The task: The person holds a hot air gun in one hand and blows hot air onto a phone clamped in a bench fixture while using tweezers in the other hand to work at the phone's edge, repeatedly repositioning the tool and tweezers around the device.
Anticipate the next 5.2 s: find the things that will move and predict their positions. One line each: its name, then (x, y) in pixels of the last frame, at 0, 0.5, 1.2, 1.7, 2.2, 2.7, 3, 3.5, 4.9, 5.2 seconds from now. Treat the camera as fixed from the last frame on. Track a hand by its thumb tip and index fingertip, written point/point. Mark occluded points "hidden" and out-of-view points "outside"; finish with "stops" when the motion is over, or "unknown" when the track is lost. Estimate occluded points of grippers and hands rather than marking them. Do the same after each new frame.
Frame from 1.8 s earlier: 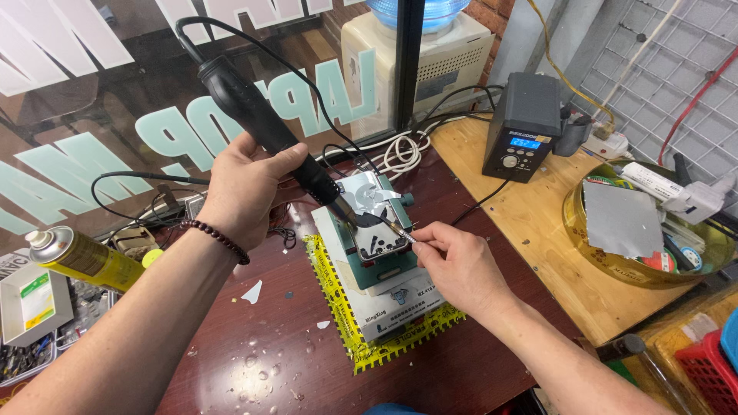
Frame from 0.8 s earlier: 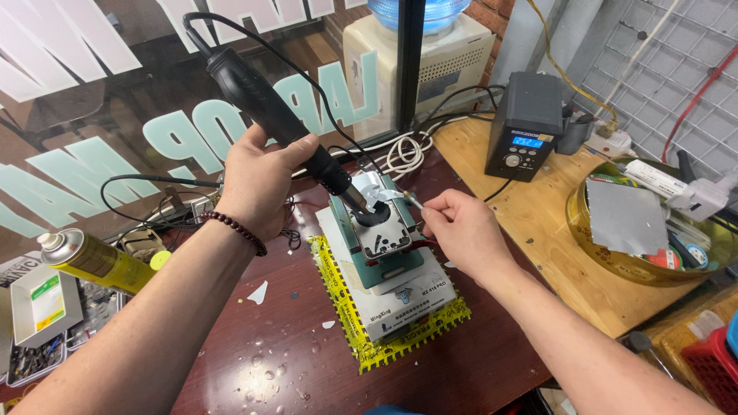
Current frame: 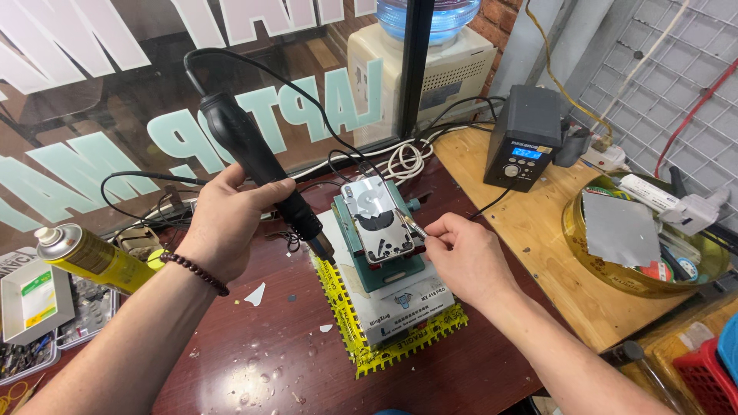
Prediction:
black hot air gun: (261, 166) (291, 121) (318, 116) (324, 109) (325, 107) (324, 109) (320, 107) (272, 130) (270, 179) (271, 169)
left hand: (286, 184)/(283, 175) (319, 142)/(310, 136) (346, 130)/(338, 120) (356, 128)/(343, 113) (354, 129)/(343, 114) (352, 130)/(341, 115) (349, 127)/(337, 114) (303, 146)/(298, 133) (295, 196)/(290, 189) (297, 188)/(292, 180)
right hand: (431, 239)/(429, 236) (420, 243)/(415, 234) (416, 242)/(414, 238) (409, 240)/(408, 236) (411, 238)/(407, 233) (407, 237)/(401, 233) (409, 235)/(402, 232) (423, 232)/(418, 228) (430, 253)/(425, 245) (431, 244)/(426, 238)

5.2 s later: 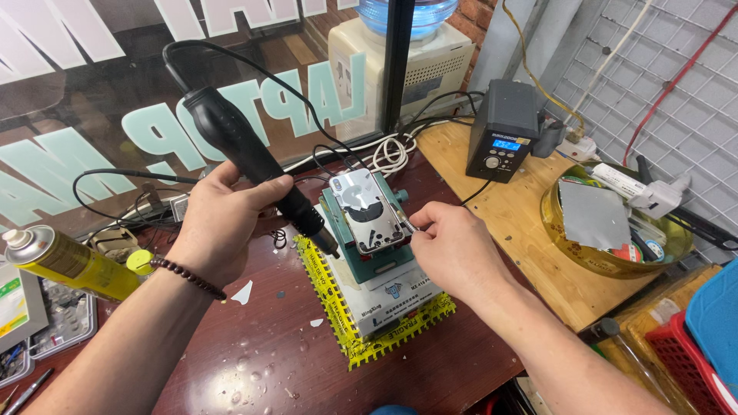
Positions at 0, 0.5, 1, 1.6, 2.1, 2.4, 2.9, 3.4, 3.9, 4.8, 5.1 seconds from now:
black hot air gun: (256, 164) (293, 142) (297, 137) (302, 128) (306, 127) (301, 129) (292, 146) (252, 190) (299, 136) (300, 136) (304, 131)
thin metal prying tool (tweezers): (409, 226) (404, 234) (402, 233) (399, 227) (394, 222) (389, 213) (423, 202) (403, 239) (403, 239) (401, 240) (398, 234)
left hand: (284, 183)/(279, 175) (322, 155)/(313, 146) (328, 155)/(317, 142) (335, 146)/(324, 132) (336, 145)/(323, 134) (334, 146)/(322, 138) (323, 165)/(316, 154) (275, 207)/(268, 199) (329, 153)/(319, 139) (332, 157)/(320, 141) (335, 153)/(325, 137)
right hand: (419, 235)/(414, 230) (415, 247)/(411, 238) (413, 245)/(406, 240) (405, 235)/(402, 226) (400, 231)/(398, 223) (398, 223)/(395, 218) (428, 211)/(425, 203) (412, 256)/(404, 239) (412, 254)/(402, 243) (408, 249)/(401, 240) (406, 243)/(397, 239)

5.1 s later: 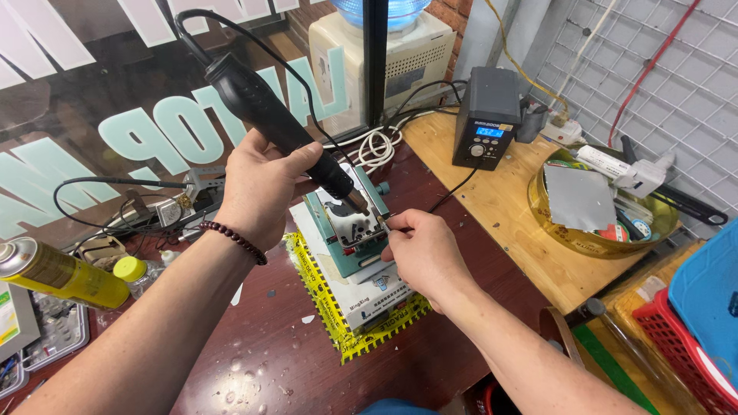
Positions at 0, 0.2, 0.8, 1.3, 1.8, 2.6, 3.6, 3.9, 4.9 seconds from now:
black hot air gun: (283, 129) (284, 132) (279, 132) (279, 126) (274, 129) (279, 110) stops
thin metal prying tool (tweezers): (385, 227) (385, 227) (383, 220) (381, 217) (374, 210) stops
left hand: (314, 149)/(304, 134) (316, 149)/(307, 137) (312, 148)/(302, 138) (312, 143)/(301, 133) (305, 145)/(297, 132) (309, 123)/(297, 116) (312, 118)/(299, 106) (306, 120)/(292, 109) (307, 124)/(296, 112)
right hand: (393, 236)/(385, 232) (394, 235)/(386, 229) (390, 229)/(383, 223) (388, 222)/(382, 218) (381, 215)/(378, 210) (377, 214)/(376, 214) (377, 211)/(374, 212) (378, 213)/(378, 213) (381, 211)/(379, 209)

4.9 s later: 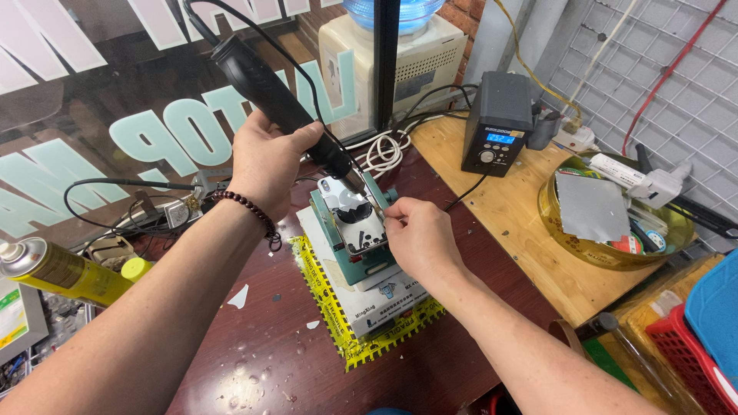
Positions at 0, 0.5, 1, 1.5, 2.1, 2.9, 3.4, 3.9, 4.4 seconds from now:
black hot air gun: (284, 112) (283, 112) (287, 110) (259, 120) (269, 111) (289, 107) (216, 151) (222, 195) (236, 158)
thin metal prying tool (tweezers): (381, 211) (379, 211) (379, 209) (400, 207) (384, 216) (384, 211) (398, 220) (388, 227) (385, 223)
left hand: (316, 128)/(305, 116) (316, 126)/(304, 114) (320, 124)/(306, 111) (292, 135)/(282, 122) (300, 127)/(288, 115) (318, 123)/(308, 111) (241, 165)/(239, 155) (245, 207)/(242, 201) (259, 173)/(256, 164)
right hand: (388, 217)/(386, 214) (383, 217)/(378, 219) (385, 214)/(382, 213) (403, 205)/(399, 205) (390, 223)/(388, 217) (389, 216)/(385, 217) (402, 233)/(397, 220) (399, 239)/(399, 231) (397, 232)/(398, 229)

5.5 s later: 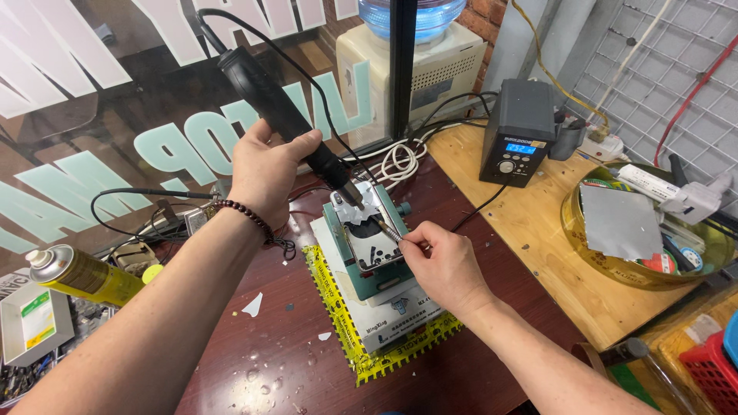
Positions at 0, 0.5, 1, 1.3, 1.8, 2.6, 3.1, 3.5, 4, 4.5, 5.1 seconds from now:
black hot air gun: (287, 122) (253, 142) (214, 202) (215, 217) (221, 217) (223, 218) (228, 219) (227, 221) (232, 220) stops
thin metal prying tool (tweezers): (392, 233) (390, 226) (405, 227) (394, 229) (362, 237) (388, 213) (401, 214) (411, 212) (394, 225) (395, 223) (415, 204)
left hand: (315, 134)/(306, 123) (281, 156)/(274, 146) (243, 217)/(236, 210) (242, 232)/(237, 222) (247, 230)/(243, 221) (249, 230)/(245, 222) (253, 230)/(249, 221) (253, 234)/(249, 226) (257, 233)/(254, 222) stops
right hand: (403, 243)/(406, 245) (400, 235)/(402, 238) (419, 237)/(424, 236) (408, 240)/(413, 238) (377, 245)/(383, 245) (398, 223)/(405, 224) (413, 224)/(415, 221) (422, 221)/(425, 219) (408, 232)/(410, 228) (410, 231)/(413, 231) (407, 214)/(416, 212)

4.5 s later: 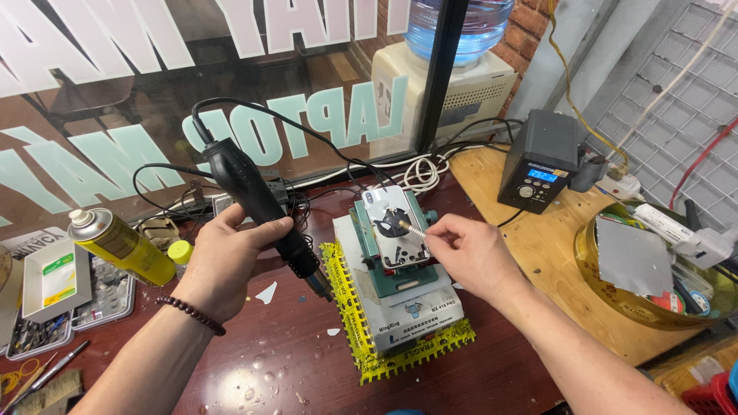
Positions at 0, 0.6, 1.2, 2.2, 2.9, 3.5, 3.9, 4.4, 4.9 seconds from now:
black hot air gun: (262, 209) (265, 207) (274, 206) (269, 215) (265, 220) (266, 222) (266, 225) (255, 223) (252, 227)
thin metal prying tool (tweezers): (415, 231) (436, 215) (390, 195) (406, 178) (384, 203) (401, 182) (387, 195) (358, 216) (334, 218)
left hand: (286, 223)/(282, 214) (287, 223)/(284, 212) (296, 220)/(292, 212) (293, 231)/(289, 219) (290, 236)/(287, 227) (289, 235)/(286, 225) (291, 238)/(286, 228) (280, 235)/(276, 224) (277, 240)/(274, 229)
right hand: (429, 240)/(431, 240) (428, 223)/(436, 222) (397, 207)/(400, 203) (408, 205)/(411, 210) (396, 226)/(401, 216) (402, 199)/(411, 197) (397, 207)/(398, 209) (364, 241)/(371, 237) (347, 239)/(352, 240)

